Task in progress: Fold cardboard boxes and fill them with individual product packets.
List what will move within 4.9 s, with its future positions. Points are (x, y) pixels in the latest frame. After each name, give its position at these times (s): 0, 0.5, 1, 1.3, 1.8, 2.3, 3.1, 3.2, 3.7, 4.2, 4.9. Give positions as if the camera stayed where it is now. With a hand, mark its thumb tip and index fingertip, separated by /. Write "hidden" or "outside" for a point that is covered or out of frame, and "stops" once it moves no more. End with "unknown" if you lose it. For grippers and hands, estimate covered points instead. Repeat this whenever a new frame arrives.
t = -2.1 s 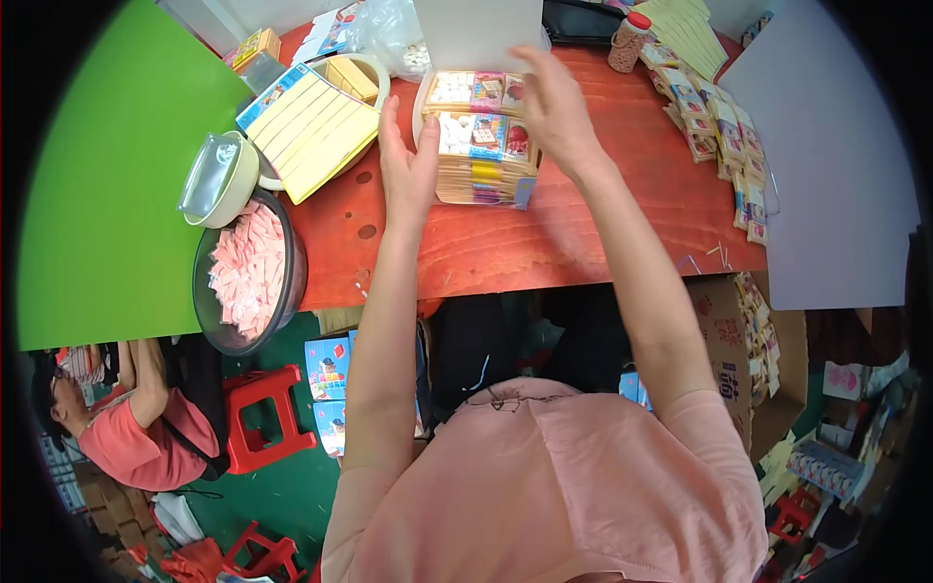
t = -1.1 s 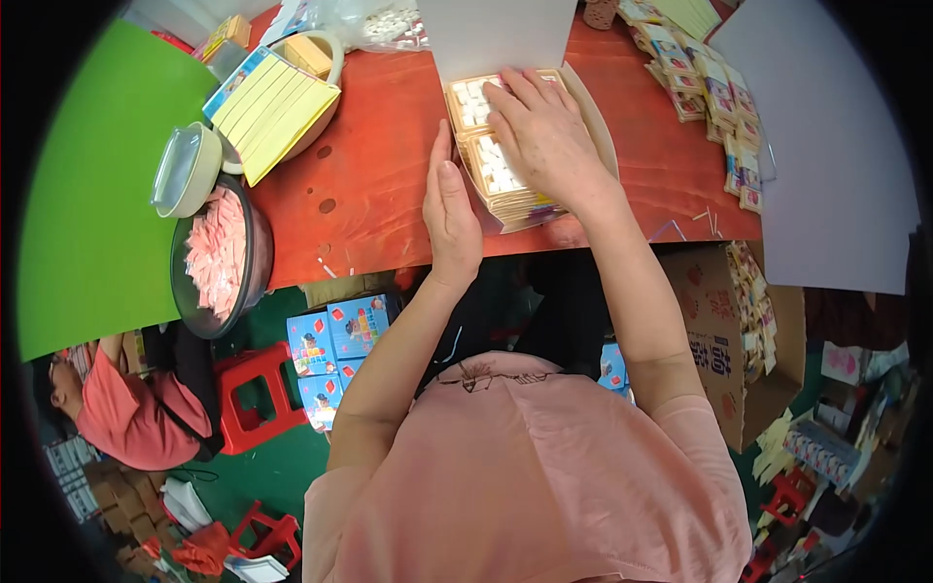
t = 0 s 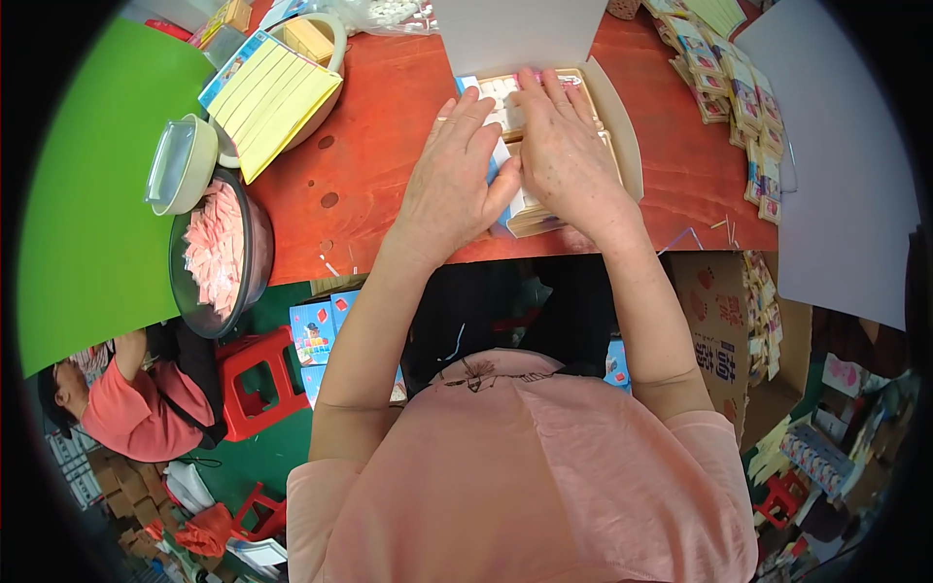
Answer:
left hand: (509, 161)/(497, 133) (495, 153)/(510, 135) (484, 182)/(489, 170) (485, 188)/(483, 181) (493, 131)/(489, 117) (539, 105)/(533, 86) (571, 147)/(557, 103) (574, 148)/(558, 108) (600, 169)/(567, 123) (598, 174)/(570, 123) (494, 167)/(447, 141)
right hand: (525, 133)/(519, 91) (526, 123)/(518, 95) (531, 125)/(522, 97) (533, 125)/(521, 95) (527, 127)/(518, 104) (580, 106)/(573, 80) (585, 97)/(581, 76) (578, 97)/(585, 74) (582, 85)/(578, 80) (582, 87)/(584, 51) (553, 117)/(475, 79)

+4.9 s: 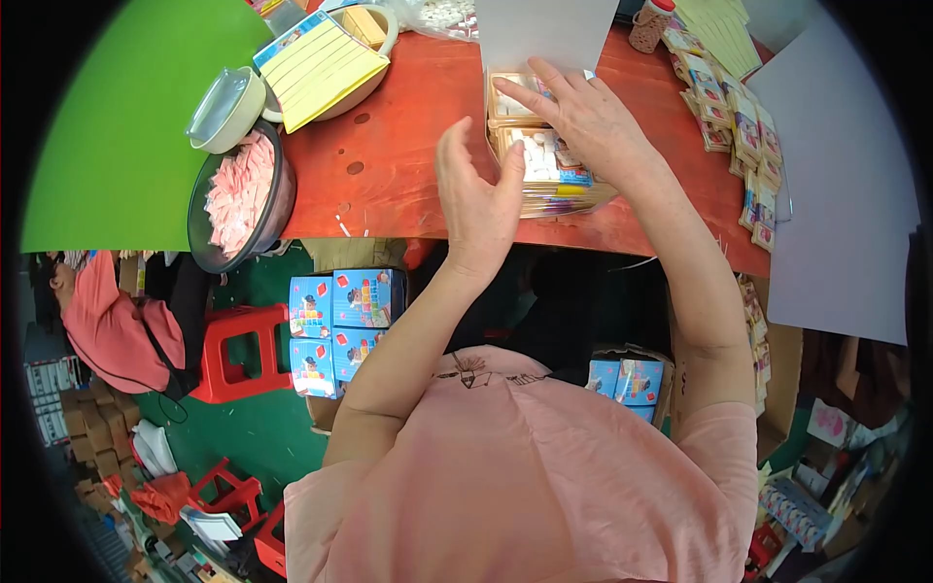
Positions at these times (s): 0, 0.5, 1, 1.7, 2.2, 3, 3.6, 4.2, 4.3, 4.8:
blue display box filled with packets: (550, 140) (547, 140) (550, 139) (553, 142) (546, 143) (550, 139) (556, 146) (555, 156) stops
left hand: (508, 149)/(472, 122) (514, 174)/(508, 137) (507, 201)/(506, 175) (547, 128)/(536, 121) (557, 116)/(545, 90) outside (498, 37)/outside (484, 125)/(484, 114) (477, 124)/(473, 112) (467, 132)/(472, 124)
right hand: (566, 121)/(503, 77) (565, 121)/(502, 94) (555, 128)/(514, 99) (591, 84)/(591, 46) (601, 115)/(625, 65) outside (638, 79)/(658, 32) (615, 147)/(597, 125) (610, 157)/(592, 133) (591, 195)/(584, 176)

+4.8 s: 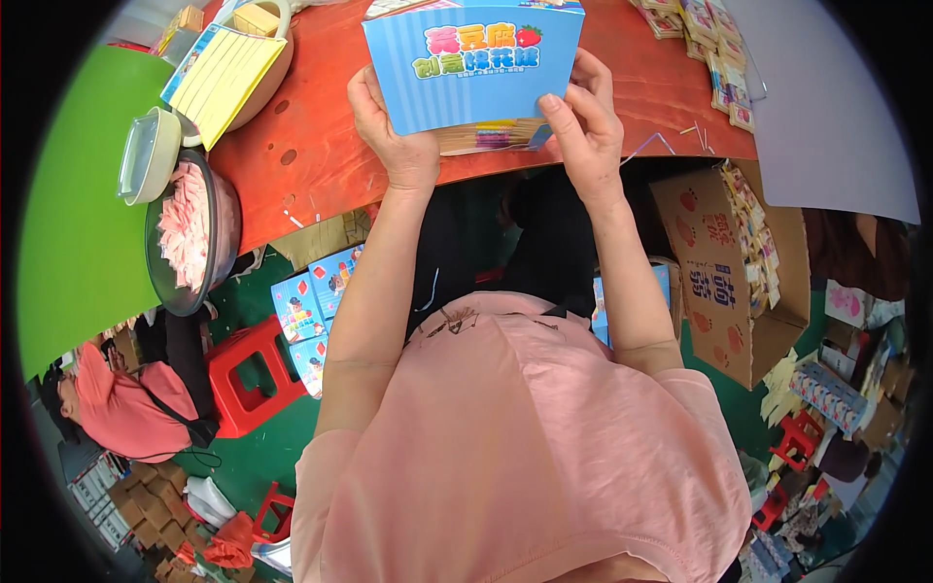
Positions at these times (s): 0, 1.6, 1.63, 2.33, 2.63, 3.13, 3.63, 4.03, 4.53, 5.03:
left hand: (381, 76)/(387, 67) (439, 122)/(437, 101) (441, 123)/(437, 101) (447, 136)/(443, 108) (448, 131)/(436, 109) (450, 126)/(432, 107) (444, 110)/(427, 114) (447, 108)/(423, 106) (456, 96)/(441, 91) (461, 103)/(438, 86)
right hand: (540, 101)/(527, 84) (558, 96)/(546, 73) (558, 97)/(545, 74) (560, 99)/(548, 69) (556, 111)/(545, 83) (561, 94)/(549, 62) (558, 113)/(547, 91) (566, 92)/(556, 83) (559, 98)/(560, 101) (546, 118)/(556, 65)

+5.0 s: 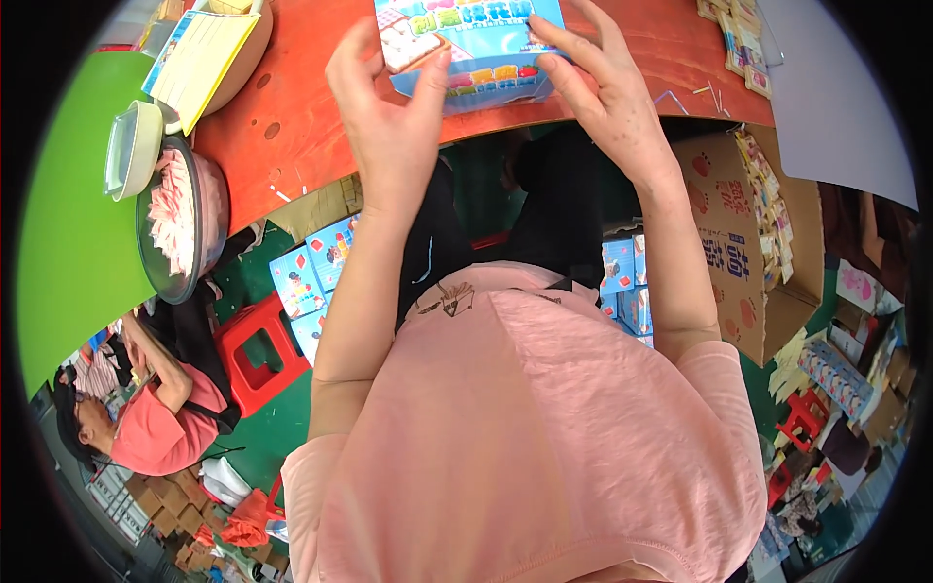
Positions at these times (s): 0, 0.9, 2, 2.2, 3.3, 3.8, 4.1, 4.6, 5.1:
blue display box filled with packets: (471, 36) (460, 24) (489, 23) (496, 31) (623, 213) (612, 351) (607, 344) (599, 327) (571, 309)
left hand: (443, 59)/(417, 44) (513, 32)/outside (428, 27)/outside (427, 39)/(436, 5) (604, 254)/(613, 169) (624, 351)/(613, 330) (624, 346)/(607, 327) (609, 324)/(602, 311) (575, 310)/(578, 292)
right hand: (541, 73)/(548, 14) (562, 28)/(540, 25) (547, 17)/outside outside (659, 312)/(664, 261) (625, 379)/(612, 369) (626, 368)/(609, 361) (611, 352)/(602, 344) (576, 330)/(577, 323)

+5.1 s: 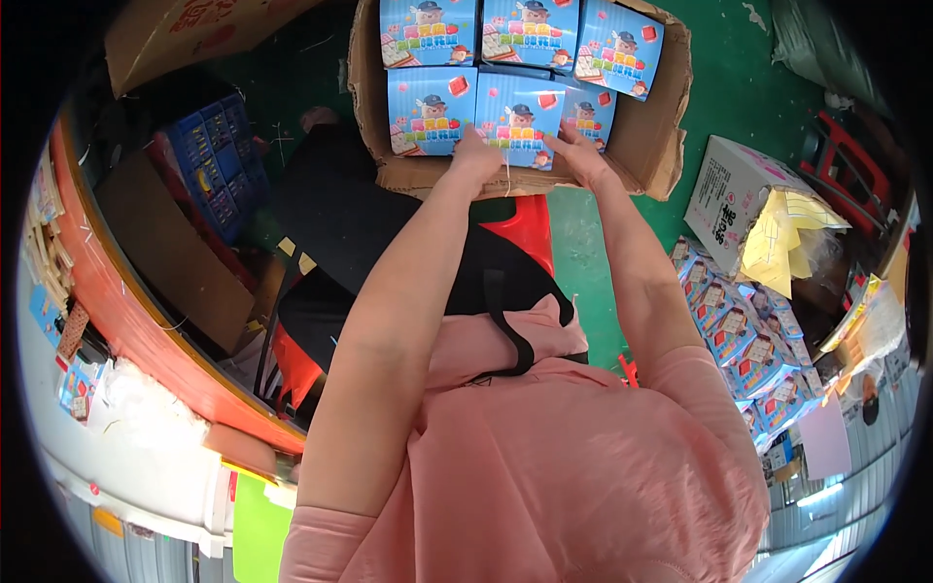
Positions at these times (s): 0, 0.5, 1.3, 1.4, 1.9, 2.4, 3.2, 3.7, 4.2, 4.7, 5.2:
blue display box filled with packets: (518, 121) (502, 102) hidden hidden hidden hidden hidden hidden hidden hidden hidden
flat blue printed box blank: hidden hidden (191, 449) (191, 449) (191, 449) (179, 437) (178, 450) (181, 507) (192, 567) (189, 397) (214, 448)
left hand: (494, 153)/(479, 128) (390, 203)/(383, 175) (236, 464)/(230, 469) (231, 471)/(226, 475) (208, 446)/(205, 443) (203, 423)/(203, 422) (171, 451)/(172, 450) (194, 531)/(194, 531) (217, 570)/(213, 570) (251, 397)/(246, 387) (251, 439)/(246, 424)
right hand: (539, 139)/(538, 121) (527, 120)/(550, 98) (160, 379)/(159, 363) (164, 385)/(163, 372) (179, 374)/(182, 372) (171, 353)/(180, 349) (169, 346)/(177, 340) (168, 360)/(176, 358) (164, 387)/(162, 381) (181, 347)/(177, 315) (268, 419)/(253, 441)

